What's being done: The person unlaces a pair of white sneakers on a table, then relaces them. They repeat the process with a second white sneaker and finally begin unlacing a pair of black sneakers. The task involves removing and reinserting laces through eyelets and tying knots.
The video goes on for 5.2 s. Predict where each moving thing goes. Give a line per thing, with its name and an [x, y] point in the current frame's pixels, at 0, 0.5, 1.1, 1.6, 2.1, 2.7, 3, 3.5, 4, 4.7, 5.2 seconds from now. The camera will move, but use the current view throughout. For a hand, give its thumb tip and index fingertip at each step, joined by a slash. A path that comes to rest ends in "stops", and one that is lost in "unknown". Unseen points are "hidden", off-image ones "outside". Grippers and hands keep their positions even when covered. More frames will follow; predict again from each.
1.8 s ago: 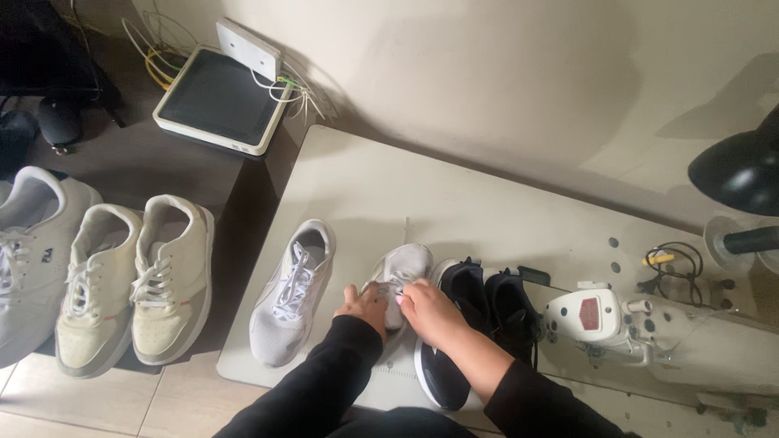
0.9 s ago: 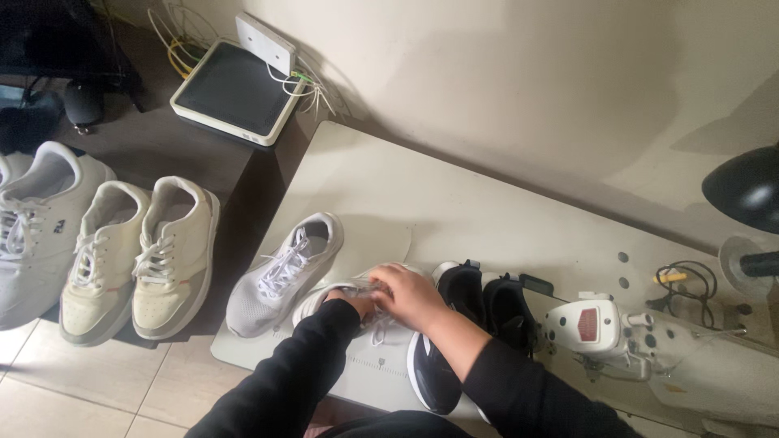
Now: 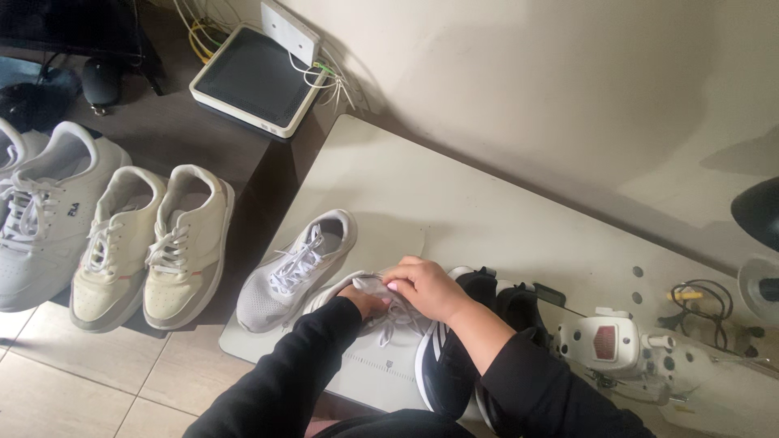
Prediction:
grey-white mesh sneaker: [372, 299] [369, 297] [371, 299] [374, 296] [374, 283] [377, 277] [373, 276] [376, 280] [381, 269] [379, 284] [375, 288]
long white shoelace: [388, 292] [389, 294] [392, 295] [392, 296] [424, 293] [456, 287] [401, 282] [401, 286] [420, 269] [422, 277] [393, 315]
left hand: [389, 306]/[385, 299] [385, 292]/[373, 296] [384, 298]/[375, 295] [381, 283]/[380, 294] [367, 273]/[368, 274] [365, 267]/[362, 276] [368, 266]/[370, 273] [378, 272]/[374, 273] [372, 267]/[371, 270] [374, 274]/[364, 284] [370, 313]/[369, 310]
right hand: [394, 284]/[387, 282] [399, 285]/[376, 278] [393, 284]/[390, 285] [393, 299]/[402, 301] [454, 299]/[460, 306] [496, 269]/[496, 272] [415, 283]/[425, 278] [408, 289]/[408, 299] [439, 267]/[436, 281] [449, 245]/[435, 234] [402, 290]/[397, 290]

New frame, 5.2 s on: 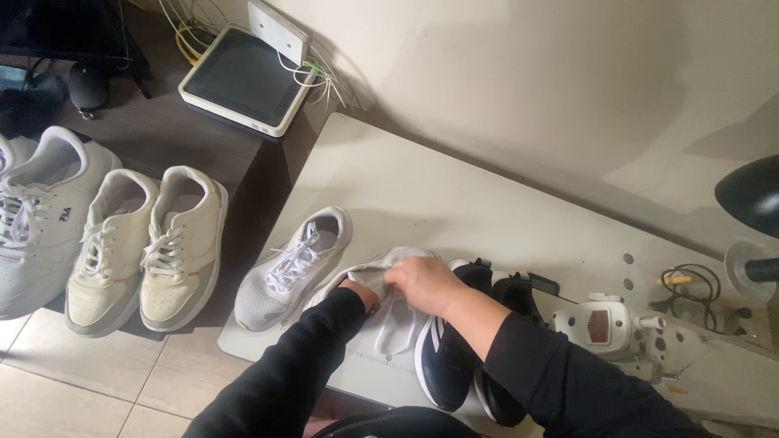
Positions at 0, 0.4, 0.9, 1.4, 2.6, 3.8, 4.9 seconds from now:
grey-white mesh sneaker: [372, 286] [375, 284] [376, 284] [371, 284] [380, 297] [365, 304] [367, 312]
long white shoelace: [392, 310] [412, 263] [396, 273] [389, 281] [410, 252] [402, 281] [390, 296]
left hand: [369, 310]/[368, 307] [394, 310]/[368, 299] [387, 297]/[363, 287] [386, 302]/[362, 290] [379, 310]/[361, 293] [360, 312]/[347, 301] [382, 308]/[346, 305]
right hand: [400, 285]/[395, 285] [414, 238]/[412, 237] [400, 265]/[399, 265] [394, 286]/[385, 284] [398, 228]/[413, 252] [429, 247]/[416, 234] [398, 279]/[394, 273]

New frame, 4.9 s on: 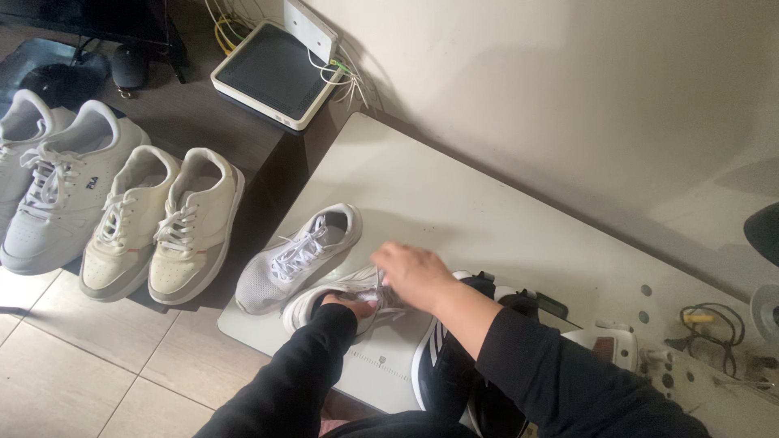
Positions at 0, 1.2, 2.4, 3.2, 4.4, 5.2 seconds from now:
grey-white mesh sneaker: [354, 301] [364, 285] [363, 278] [358, 272] [370, 288] [361, 298]
long white shoelace: [381, 290] [386, 240] [375, 253] [380, 260] [415, 251] [420, 253]
left hand: [375, 303]/[342, 297] [379, 168]/[377, 171] [352, 283]/[348, 264] [342, 292]/[345, 284] [340, 287]/[347, 259] [338, 299]/[341, 280]
right hand: [390, 274]/[387, 267] [274, 360]/[271, 344] [374, 289]/[400, 281] [382, 271]/[390, 267] [441, 224]/[439, 230] [446, 227]/[457, 228]

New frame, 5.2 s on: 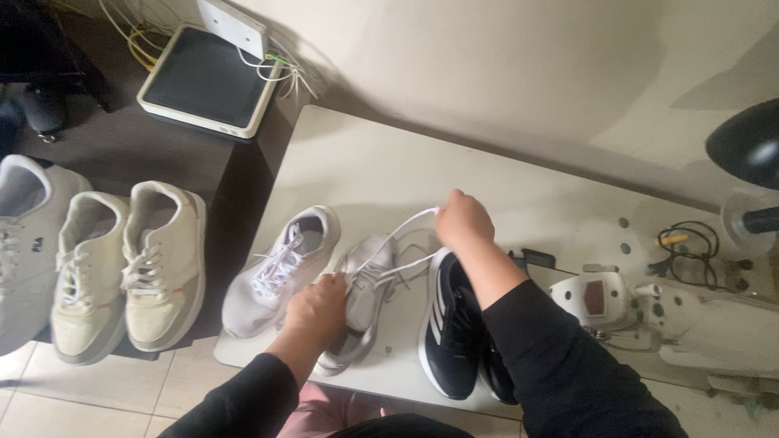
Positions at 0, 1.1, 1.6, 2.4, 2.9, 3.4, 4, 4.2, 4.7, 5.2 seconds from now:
grey-white mesh sneaker: [359, 301] [351, 296] [355, 295] [358, 270] [362, 274] [365, 268] [360, 274] [358, 270] [339, 283] [348, 287]
long white shoelace: [408, 241] [373, 288] [381, 276] [366, 317] [373, 257] [368, 227] [352, 231] [332, 236] [378, 215] [331, 254]
left hand: [336, 307]/[334, 286] [358, 288]/[372, 284] [363, 284]/[372, 272] [358, 243]/[364, 241] [378, 218]/[378, 232] [349, 195]/[363, 205] [341, 223]/[353, 208] [373, 255]/[382, 249] [378, 175]/[377, 176] [346, 296]/[325, 290]
right hand: [428, 209]/[439, 207] [368, 318]/[381, 303] [375, 286]/[385, 287] [374, 367]/[369, 365] [392, 284]/[391, 283] [390, 281]/[393, 285] [388, 271]/[389, 275] [387, 265]/[388, 269] [369, 282]/[372, 286] [347, 256]/[351, 254]

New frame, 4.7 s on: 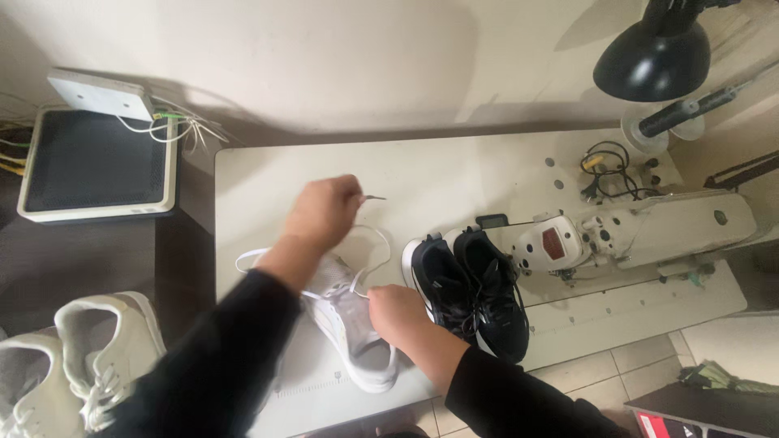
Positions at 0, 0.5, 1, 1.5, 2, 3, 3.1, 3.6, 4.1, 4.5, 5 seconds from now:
grey-white mesh sneaker: [349, 320] [361, 322] [363, 332] [358, 334] [358, 334] [364, 332] [367, 331] [360, 325] [348, 333] [346, 331] [380, 329]
long white shoelace: [363, 237] [326, 291] [373, 207] [362, 221] [352, 252] [346, 235] [356, 235] [344, 268] [343, 250] [383, 259] [362, 253]
left hand: [351, 198]/[348, 197] [356, 327]/[331, 327] [355, 357]/[329, 318] [352, 241]/[347, 251] [340, 239]/[342, 230] [346, 326]/[317, 299] [345, 322]/[321, 302] [339, 320]/[336, 317] [336, 328]/[333, 315] [359, 351]/[356, 321] [363, 324]/[357, 289]
right hand: [372, 303]/[375, 306] [343, 287]/[345, 283] [397, 119]/[393, 123] [380, 180]/[376, 181] [364, 262]/[351, 240] [345, 245]/[338, 235] [356, 253]/[347, 244] [348, 278]/[344, 282] [361, 256]/[364, 256] [390, 258]/[393, 265] [362, 268]/[374, 265]

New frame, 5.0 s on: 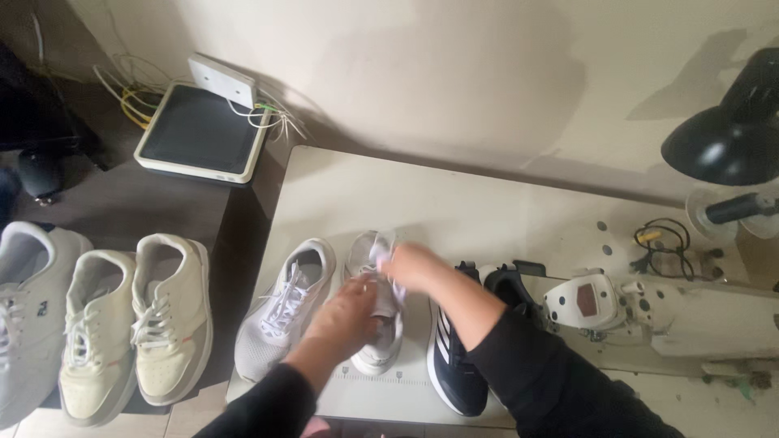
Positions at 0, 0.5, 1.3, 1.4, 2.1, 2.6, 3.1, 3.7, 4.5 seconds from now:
grey-white mesh sneaker: [375, 304] [333, 294] [343, 283] [344, 280] [319, 255] stops
white mesh sneaker: [285, 308] [284, 307] [264, 300] [258, 298] [275, 296] [275, 299] [276, 294] [273, 293] [264, 291]
white shoelace: [284, 305] [284, 305] [284, 305] [284, 305] [288, 303] [291, 297] [293, 285] [264, 252] [286, 275]
left hand: [368, 317]/[371, 285] [284, 288]/[283, 275] [278, 283]/[282, 276] [273, 287]/[286, 267] [284, 270]/[289, 262] [273, 262]/[278, 262] [274, 268]/[281, 267] [286, 269]/[290, 262] [287, 258]/[290, 255]
right hand: [380, 267]/[392, 269] [316, 430]/[294, 397] [338, 322]/[347, 273] [346, 320]/[355, 269] [288, 296]/[298, 255] [294, 287]/[304, 267] [304, 269]/[304, 263] [299, 213]/[291, 213] [286, 266]/[294, 261]

